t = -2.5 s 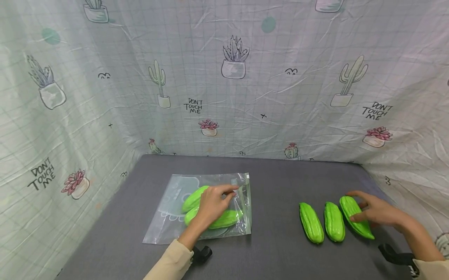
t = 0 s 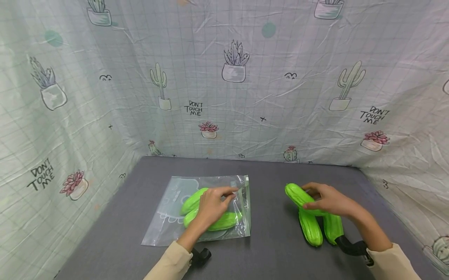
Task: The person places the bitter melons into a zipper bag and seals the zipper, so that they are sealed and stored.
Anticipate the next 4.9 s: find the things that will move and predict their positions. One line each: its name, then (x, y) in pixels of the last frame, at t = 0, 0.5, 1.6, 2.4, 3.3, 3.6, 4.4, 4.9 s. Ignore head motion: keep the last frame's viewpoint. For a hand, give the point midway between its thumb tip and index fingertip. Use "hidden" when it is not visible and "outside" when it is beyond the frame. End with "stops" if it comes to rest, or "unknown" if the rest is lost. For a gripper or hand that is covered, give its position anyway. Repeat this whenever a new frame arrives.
green bitter melon: (305, 200) (291, 201) (271, 216) (264, 218) (258, 217) (255, 218) (251, 218) (250, 219)
right hand: (301, 199) (287, 201) (265, 217) (258, 217) (258, 217) (258, 219) (261, 219) (265, 220)

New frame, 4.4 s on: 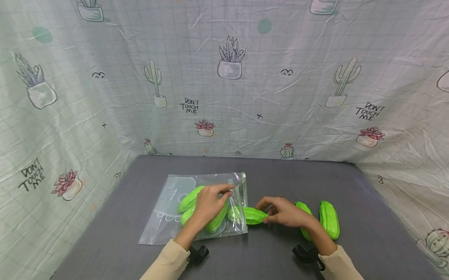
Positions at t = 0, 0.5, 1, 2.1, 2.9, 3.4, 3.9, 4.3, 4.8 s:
green bitter melon: (248, 215) (247, 216) (245, 216) (243, 215) (241, 214) (239, 214) (237, 212) stops
green bitter melon: (217, 218) (218, 218) (217, 218) (216, 218) (215, 220) (213, 221) (211, 222) stops

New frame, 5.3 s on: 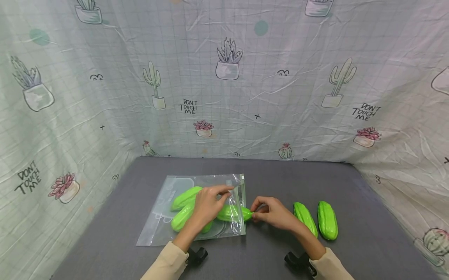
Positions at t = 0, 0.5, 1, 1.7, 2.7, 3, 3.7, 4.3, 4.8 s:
right hand: (250, 215) (249, 216) (248, 217) (247, 216) (244, 217) (244, 217) (242, 219) (241, 219) (244, 214)

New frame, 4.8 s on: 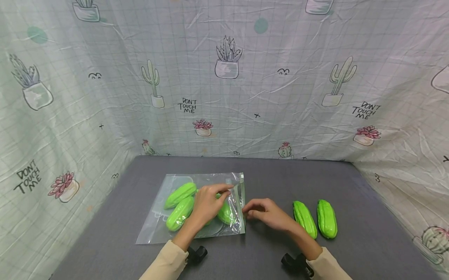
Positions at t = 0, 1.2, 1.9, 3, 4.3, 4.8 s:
green bitter melon: (327, 219) (327, 219) (327, 219) (327, 219) (326, 217) (326, 207)
right hand: (244, 213) (260, 198) (283, 189) (321, 201) (317, 208) (317, 198)

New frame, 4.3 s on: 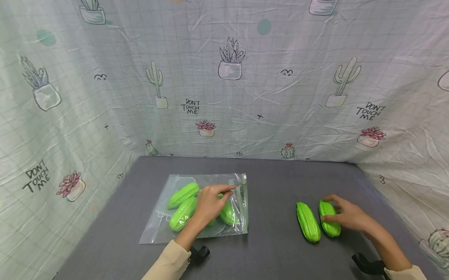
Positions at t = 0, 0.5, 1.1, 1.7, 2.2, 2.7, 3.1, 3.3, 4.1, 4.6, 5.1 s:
green bitter melon: (330, 219) (330, 208) (319, 203) (303, 201) (291, 200) (282, 200) (276, 202) (273, 202) (267, 204) (265, 204) (263, 204)
right hand: (320, 209) (321, 200) (310, 196) (296, 194) (286, 194) (279, 198) (275, 200) (273, 201) (267, 203) (265, 204) (262, 204)

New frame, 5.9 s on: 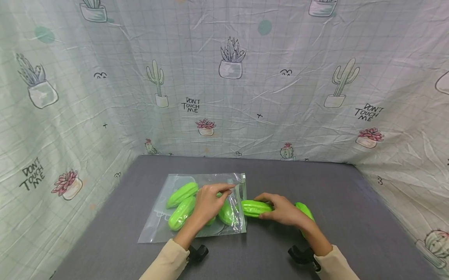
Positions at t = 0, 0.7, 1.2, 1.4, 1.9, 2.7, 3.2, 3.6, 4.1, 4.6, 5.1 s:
green bitter melon: (255, 208) (254, 210) (254, 210) (251, 210) (249, 210) (247, 208) stops

